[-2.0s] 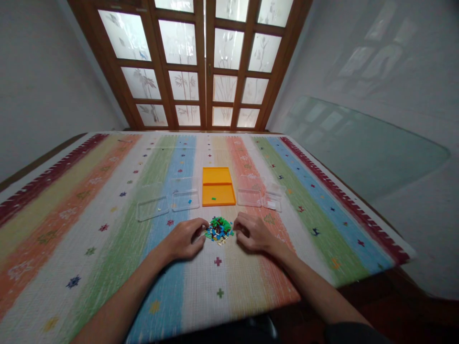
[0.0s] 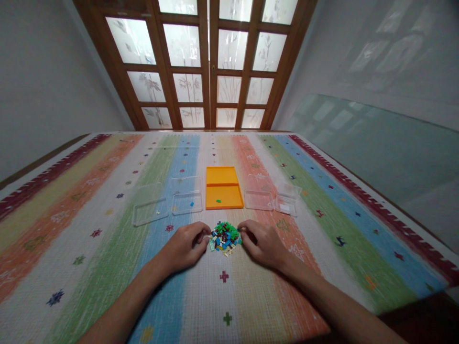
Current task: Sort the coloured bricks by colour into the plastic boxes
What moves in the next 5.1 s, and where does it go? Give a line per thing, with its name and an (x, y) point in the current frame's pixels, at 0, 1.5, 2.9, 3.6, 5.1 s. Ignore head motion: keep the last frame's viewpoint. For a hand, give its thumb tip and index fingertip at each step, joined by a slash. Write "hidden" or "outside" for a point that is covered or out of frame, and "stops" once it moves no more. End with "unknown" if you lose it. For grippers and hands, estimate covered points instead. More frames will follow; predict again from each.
dark brown brick: hidden hidden (226, 233) (237, 212) (261, 203)
left hand: (209, 238)/(210, 238) (209, 238)/(212, 238) (208, 237)/(211, 239) (209, 237)/(210, 239) (201, 226)/(199, 229)
right hand: (243, 233)/(238, 233) (227, 228)/(224, 229) (228, 231)/(223, 230) (239, 212)/(237, 215) (214, 237)/(209, 236)

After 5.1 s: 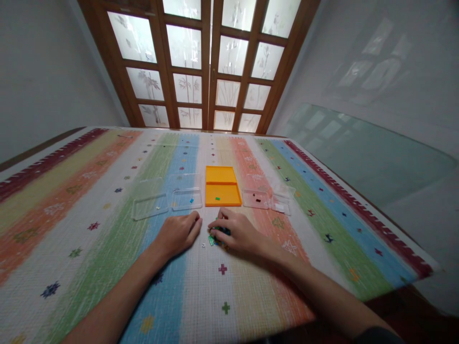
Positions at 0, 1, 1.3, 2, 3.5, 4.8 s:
small white brick: hidden hidden hidden (209, 228) (278, 197) (280, 207)
left hand: (200, 221)/(197, 225) (201, 221)/(196, 224) (201, 221)/(196, 224) (201, 221)/(196, 224) (199, 223)/(199, 227) (199, 235)/(201, 234)
right hand: (213, 232)/(208, 231) (211, 233)/(207, 233) (213, 229)/(208, 230) (209, 228)/(210, 231) (278, 196)/(277, 203) (243, 222)/(242, 229)

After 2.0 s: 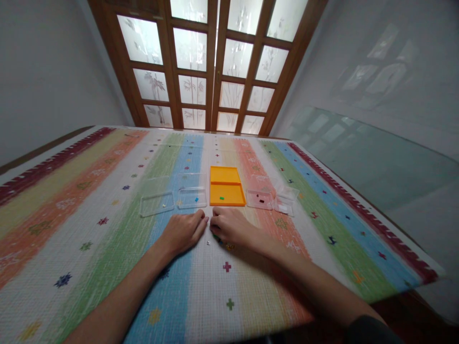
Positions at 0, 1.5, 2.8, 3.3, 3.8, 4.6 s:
small white brick: (213, 226) (282, 198) (284, 207) stops
small tan brick: hidden hidden hidden hidden (224, 232) (161, 197)
left hand: (206, 220)/(201, 223) (204, 222)/(203, 226) (203, 233)/(206, 233) (224, 237)/(228, 233) (224, 237)/(226, 236) (159, 200)/(158, 199)
right hand: (213, 226)/(214, 229) (282, 197)/(281, 205) (247, 222)/(246, 228) (245, 223)/(244, 231) stops

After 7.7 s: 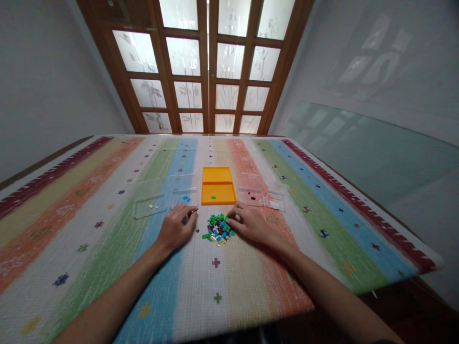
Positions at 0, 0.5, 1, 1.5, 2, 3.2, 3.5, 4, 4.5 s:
right hand: (228, 221)/(227, 220) (231, 217)/(231, 218) (241, 214)/(235, 215) (235, 219)/(232, 222) (233, 217)/(232, 219) (236, 221)/(234, 224) (236, 221)/(234, 226) (237, 222)/(234, 225) (237, 224)/(236, 228)

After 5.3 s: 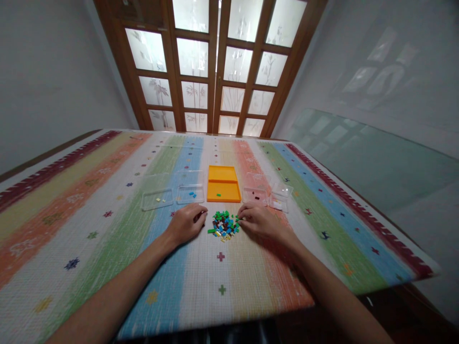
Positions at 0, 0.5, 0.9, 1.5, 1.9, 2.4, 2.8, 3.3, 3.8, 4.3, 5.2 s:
few green bricks: (237, 217) (234, 199) (227, 191) stops
small reddish-brown brick: hidden hidden hidden hidden hidden hidden hidden (233, 224) (248, 204) (260, 196) (257, 195)
left hand: (205, 213)/(207, 215) (204, 214)/(208, 216) (204, 215)/(208, 216) (205, 215)/(208, 217) (205, 213)/(209, 214) (207, 216)/(212, 214) (208, 217)/(213, 217) (211, 223)/(216, 223) stops
right hand: (242, 222)/(239, 226) (235, 202)/(233, 203) (229, 191)/(227, 192) (237, 189)/(229, 188) (251, 219)/(246, 218) (244, 220)/(237, 221) (239, 222)/(231, 224) (239, 229)/(234, 230) (251, 208)/(248, 208) (260, 196)/(257, 196) (239, 226)/(233, 231)

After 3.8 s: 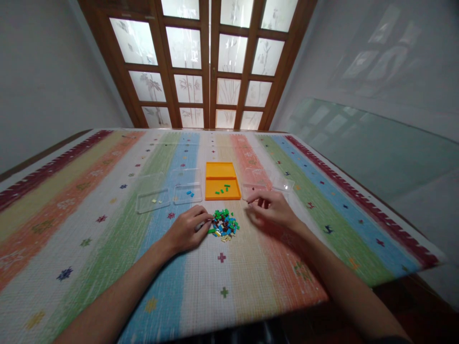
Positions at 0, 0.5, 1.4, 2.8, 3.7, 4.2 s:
small reddish-brown brick: (248, 202) (260, 192) stops
right hand: (251, 205)/(249, 205) (261, 192)/(257, 192) (240, 225)/(233, 230) (236, 227)/(230, 226) (233, 225)/(228, 227) (232, 226)/(224, 230)

